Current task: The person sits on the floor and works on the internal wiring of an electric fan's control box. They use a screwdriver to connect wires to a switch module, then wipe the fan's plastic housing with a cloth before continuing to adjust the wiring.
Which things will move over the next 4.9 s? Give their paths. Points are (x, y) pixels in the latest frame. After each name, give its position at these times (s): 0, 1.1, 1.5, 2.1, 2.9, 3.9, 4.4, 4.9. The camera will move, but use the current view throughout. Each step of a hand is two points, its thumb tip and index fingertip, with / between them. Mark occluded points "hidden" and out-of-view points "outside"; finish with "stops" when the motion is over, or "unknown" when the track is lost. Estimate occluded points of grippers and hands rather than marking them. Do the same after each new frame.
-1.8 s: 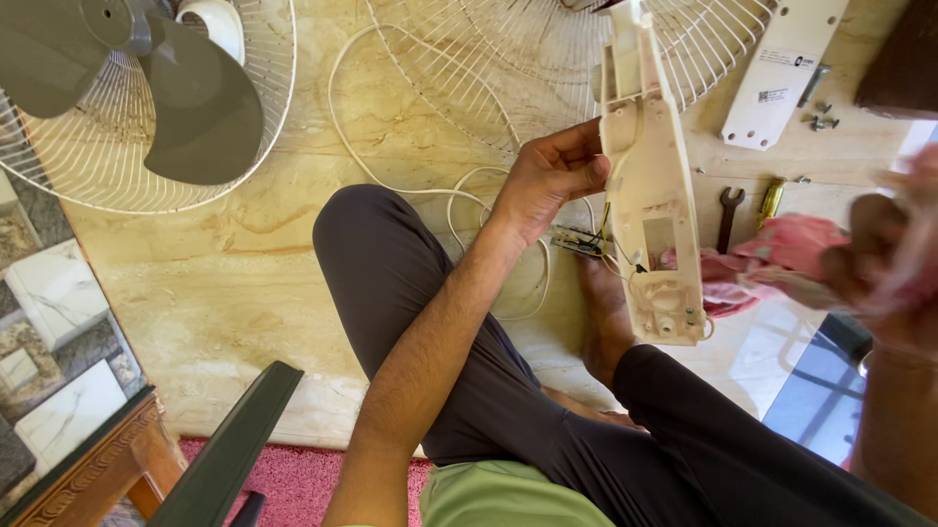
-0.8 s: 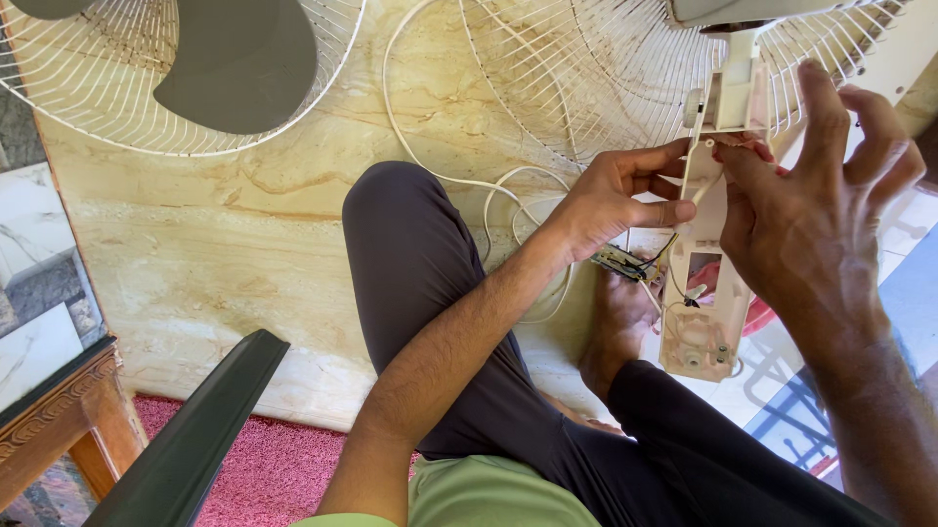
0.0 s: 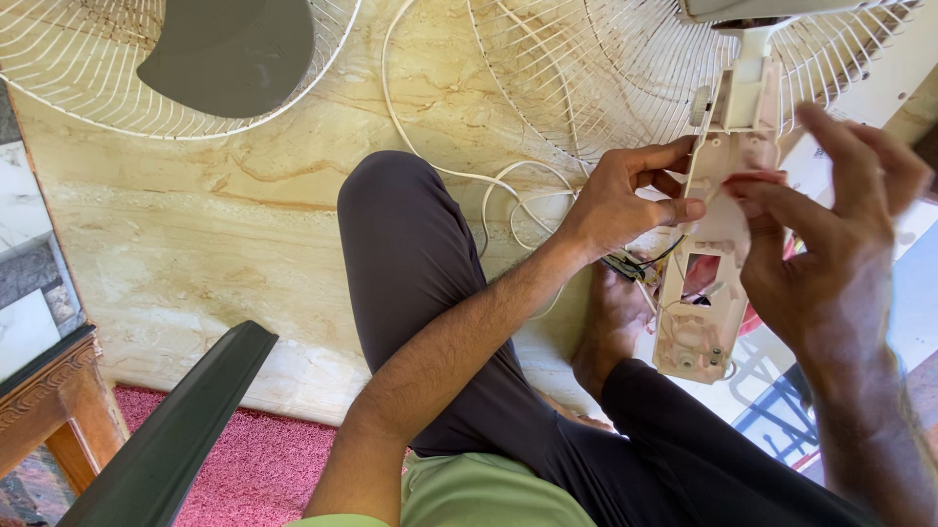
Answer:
pink patterned cloth: (755, 186) (751, 155) (750, 177) (742, 160) (726, 160) (750, 165) (722, 144) (724, 134)
right hand: (760, 211)/(742, 194) (745, 205)/(751, 185) (735, 231)/(731, 225) (740, 208)/(745, 194) (727, 170)/(722, 171) (723, 207)/(717, 175) (734, 140)/(733, 147) (745, 145)/(744, 143)

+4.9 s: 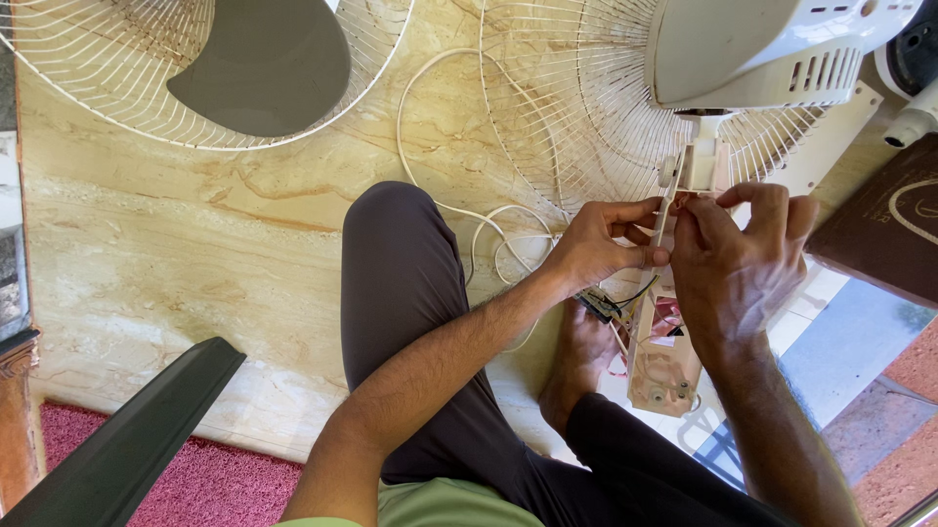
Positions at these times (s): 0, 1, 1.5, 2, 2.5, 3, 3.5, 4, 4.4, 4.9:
white fan body with open control housing: (671, 271) (670, 266) (666, 265) (686, 268) (689, 258) (682, 256) (681, 260) stops
pink patterned cloth: (684, 205) (686, 215) (681, 209) (716, 233) (750, 245) (711, 217) (688, 249) (774, 370) (734, 353) (753, 402)
left hand: (667, 262)/(669, 202) (665, 263)/(666, 207) (664, 265)/(666, 205) (666, 264)/(665, 203) (661, 261)/(665, 202) (662, 260)/(666, 201) (662, 262)/(665, 201) (657, 255)/(665, 198) (663, 248)/(668, 204) (662, 244)/(664, 210)
right hand: (701, 216)/(700, 214) (688, 221)/(694, 216) (679, 222)/(684, 224) (682, 244)/(685, 227) (782, 234)/(789, 238) (710, 227)/(705, 225) (702, 263)/(696, 257) (883, 388)/(860, 384) (743, 431)/(734, 428) (706, 354)/(739, 321)

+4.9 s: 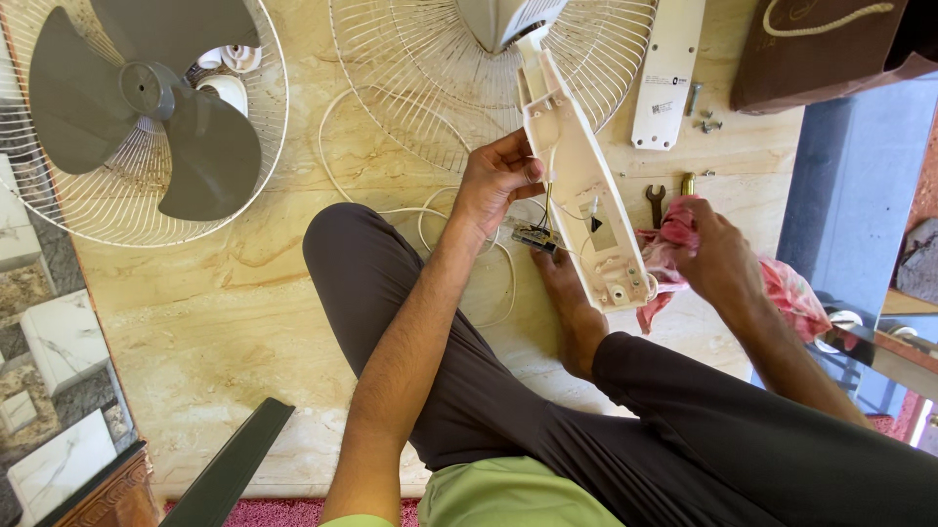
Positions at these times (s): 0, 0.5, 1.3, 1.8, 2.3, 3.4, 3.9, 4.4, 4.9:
white fan body with open control housing: (577, 176) (574, 180) (574, 162) (580, 167) (579, 168) (557, 149) (558, 163) (560, 139) (575, 164)
pink patterned cloth: (733, 278) (754, 331) (700, 339) stops
left hand: (543, 164)/(543, 137) (537, 167)/(537, 135) (546, 164)/(543, 124) (251, 227)/(246, 210) (479, 337)/(483, 319) (325, 327)/(296, 313) (316, 323)/(289, 310) (88, 125)/(93, 114) (575, 69)/(534, 46)
right hand: (666, 253)/(685, 208) (770, 290)/(765, 292) (586, 294)/(630, 208) (596, 287)/(640, 201) (593, 293)/(638, 213) (557, 284)/(604, 208) (543, 291)/(593, 216) (559, 263)/(610, 184) (566, 285)/(612, 209)

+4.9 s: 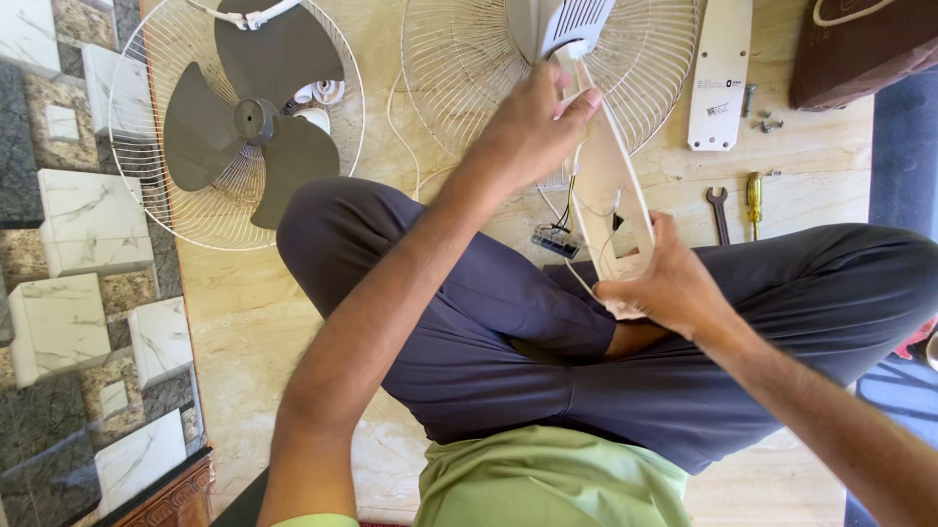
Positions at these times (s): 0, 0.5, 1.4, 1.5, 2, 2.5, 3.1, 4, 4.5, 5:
white fan body with open control housing: (604, 176) (592, 195) (603, 203) (600, 207) (596, 209) (598, 212) (589, 205) (579, 193) (581, 203) (589, 209)
wired switch module: (557, 240) (557, 240) (525, 272) (524, 273) (518, 278) (574, 269) (585, 262) (575, 278) (584, 295) (584, 295)
left hand: (595, 90)/(561, 78) (588, 113)/(596, 146) (600, 124)/(546, 167) (600, 125)/(560, 176) (598, 126)/(561, 179) (599, 138)/(549, 172) (586, 131)/(551, 159) (578, 124)/(564, 138) (572, 127)/(556, 138) (566, 118)/(549, 158)
right hand: (602, 290)/(646, 220) (585, 309)/(636, 240) (533, 286)/(526, 262) (525, 286)/(523, 258) (517, 288)/(508, 263) (558, 263)/(572, 230) (579, 242)/(580, 212) (596, 265)/(575, 226) (711, 168)/(717, 152) (646, 175)/(650, 165)

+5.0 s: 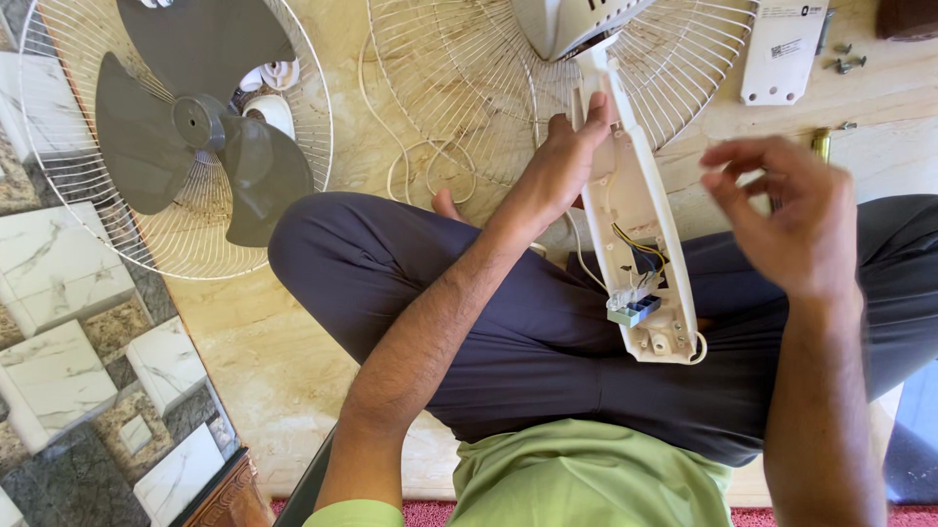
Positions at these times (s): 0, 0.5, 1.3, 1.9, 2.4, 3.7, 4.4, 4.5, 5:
white fan body with open control housing: (630, 202) (622, 184) (591, 182) (616, 194) (618, 186) (611, 204) (637, 207) (642, 205) (626, 212)
left hand: (603, 98)/(576, 134) (599, 96)/(577, 147) (568, 163)/(556, 145) (599, 192)/(597, 201) (597, 195)/(607, 195) (584, 165)/(556, 135) (626, 160)/(625, 155) (628, 158)/(623, 152) (622, 160)/(614, 153)
right hand: (710, 173)/(716, 159) (616, 221)/(625, 197) (592, 216)/(615, 180) (611, 196)/(611, 176) (623, 213)/(618, 183) (614, 190)/(627, 183) (648, 170)/(648, 158) (648, 169)/(648, 158) (620, 158)/(653, 127)

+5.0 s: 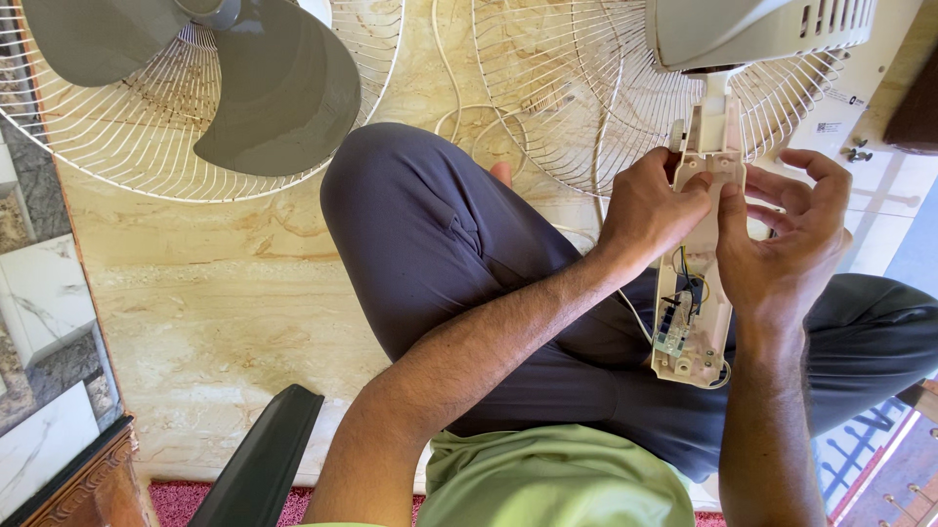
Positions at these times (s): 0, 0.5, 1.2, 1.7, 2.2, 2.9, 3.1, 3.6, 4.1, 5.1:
small screw: (771, 185) (771, 185) (771, 185) (771, 185) (771, 185) (771, 185) (771, 185) (789, 199) (815, 180) (704, 169)
left hand: (706, 181)/(685, 169) (711, 178)/(685, 171) (716, 179)/(688, 175) (714, 181)/(688, 175) (717, 178)/(690, 175) (717, 175)/(687, 171) (718, 177)/(692, 176) (727, 180)/(707, 176) (724, 173)/(703, 173) (724, 169)/(704, 172)
right hand: (729, 182)/(787, 165) (731, 180)/(784, 170) (729, 182)/(783, 178) (731, 184)/(784, 184) (730, 182)/(783, 182) (870, 200)/(887, 190) (890, 215)/(903, 204) (777, 205)/(790, 196) (802, 189)/(798, 176) (724, 171)/(728, 162)

